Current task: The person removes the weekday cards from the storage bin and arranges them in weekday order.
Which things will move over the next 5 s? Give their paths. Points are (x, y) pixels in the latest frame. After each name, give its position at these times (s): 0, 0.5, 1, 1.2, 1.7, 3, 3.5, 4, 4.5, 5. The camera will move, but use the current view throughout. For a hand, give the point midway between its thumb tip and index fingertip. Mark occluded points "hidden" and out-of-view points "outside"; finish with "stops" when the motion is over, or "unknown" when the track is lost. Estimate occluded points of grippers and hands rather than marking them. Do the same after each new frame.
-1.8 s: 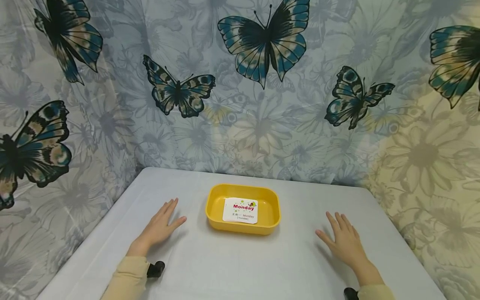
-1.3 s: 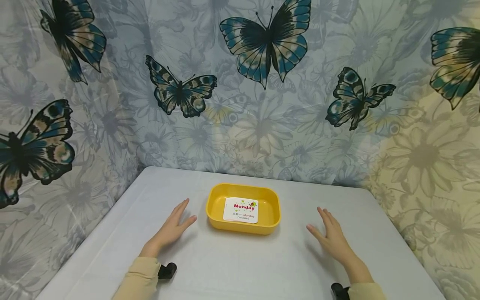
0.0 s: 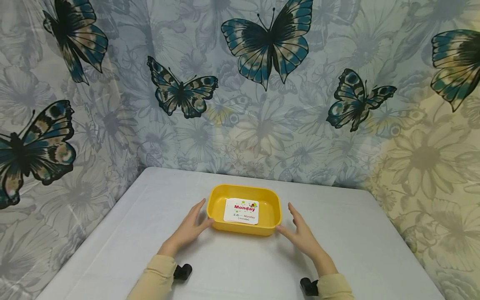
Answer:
right hand: (290, 216) (286, 215) (284, 214) (283, 212) (280, 205) (264, 196) (261, 199) (259, 202) (257, 207) (257, 210)

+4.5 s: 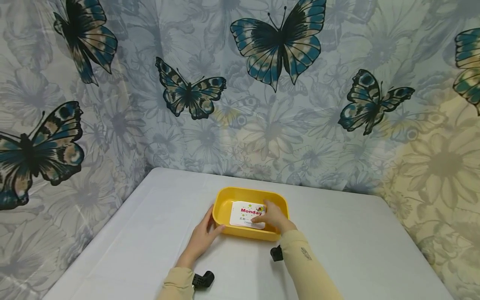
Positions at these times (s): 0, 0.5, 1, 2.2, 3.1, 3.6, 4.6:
white Monday card: (247, 214) (247, 214) (247, 214) (248, 217) (254, 209) (263, 203) (305, 214)
right hand: (265, 211) (264, 214) (265, 215) (266, 218) (270, 201) (283, 196) (329, 209)

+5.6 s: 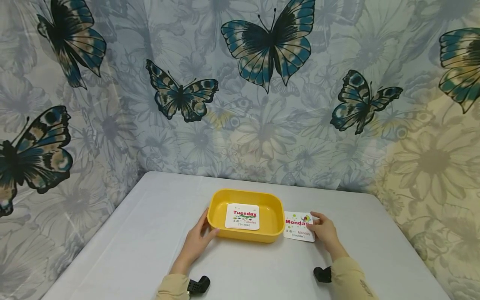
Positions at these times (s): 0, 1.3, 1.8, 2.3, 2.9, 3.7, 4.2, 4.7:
right hand: (318, 221) (316, 221) (317, 220) (315, 216) (300, 203) (271, 199) (260, 204) (260, 208)

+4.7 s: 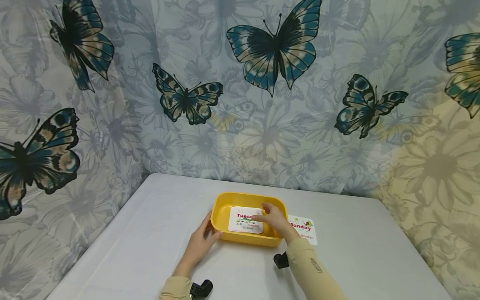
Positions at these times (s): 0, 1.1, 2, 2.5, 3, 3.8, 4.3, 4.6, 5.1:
white Tuesday card: (245, 220) (246, 220) (247, 222) (248, 219) (249, 215) (255, 209) (283, 214) (306, 222) (331, 232)
right hand: (264, 211) (263, 218) (264, 221) (264, 217) (267, 209) (275, 204) (304, 210) (328, 218) (350, 228)

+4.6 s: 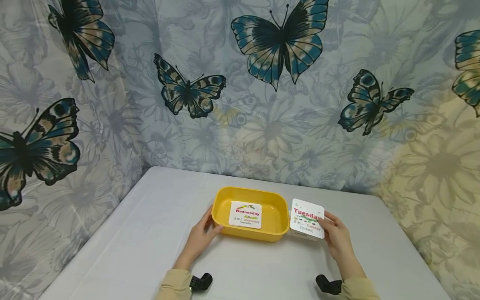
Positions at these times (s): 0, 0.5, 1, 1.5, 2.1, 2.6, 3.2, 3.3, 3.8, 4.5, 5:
white Tuesday card: (307, 218) (331, 229) stops
right hand: (330, 215) (350, 225) (353, 227) (353, 227) (351, 226) (352, 226) (352, 225) (352, 224) (347, 210) (323, 193) (292, 194)

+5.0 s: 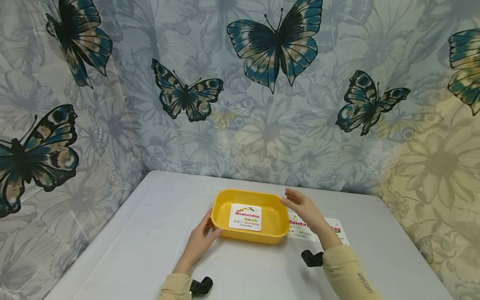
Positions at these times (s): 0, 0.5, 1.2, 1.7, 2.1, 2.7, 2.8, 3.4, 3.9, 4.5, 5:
white Wednesday card: (245, 217) (245, 217) (245, 217) (245, 217) (245, 217) (246, 217) (246, 217) (246, 221) (250, 219) (252, 216) (254, 214)
right hand: (291, 195) (269, 198) (259, 204) (261, 209) (261, 212) (262, 215) (262, 216) (262, 220) (266, 216) (268, 211) (270, 205)

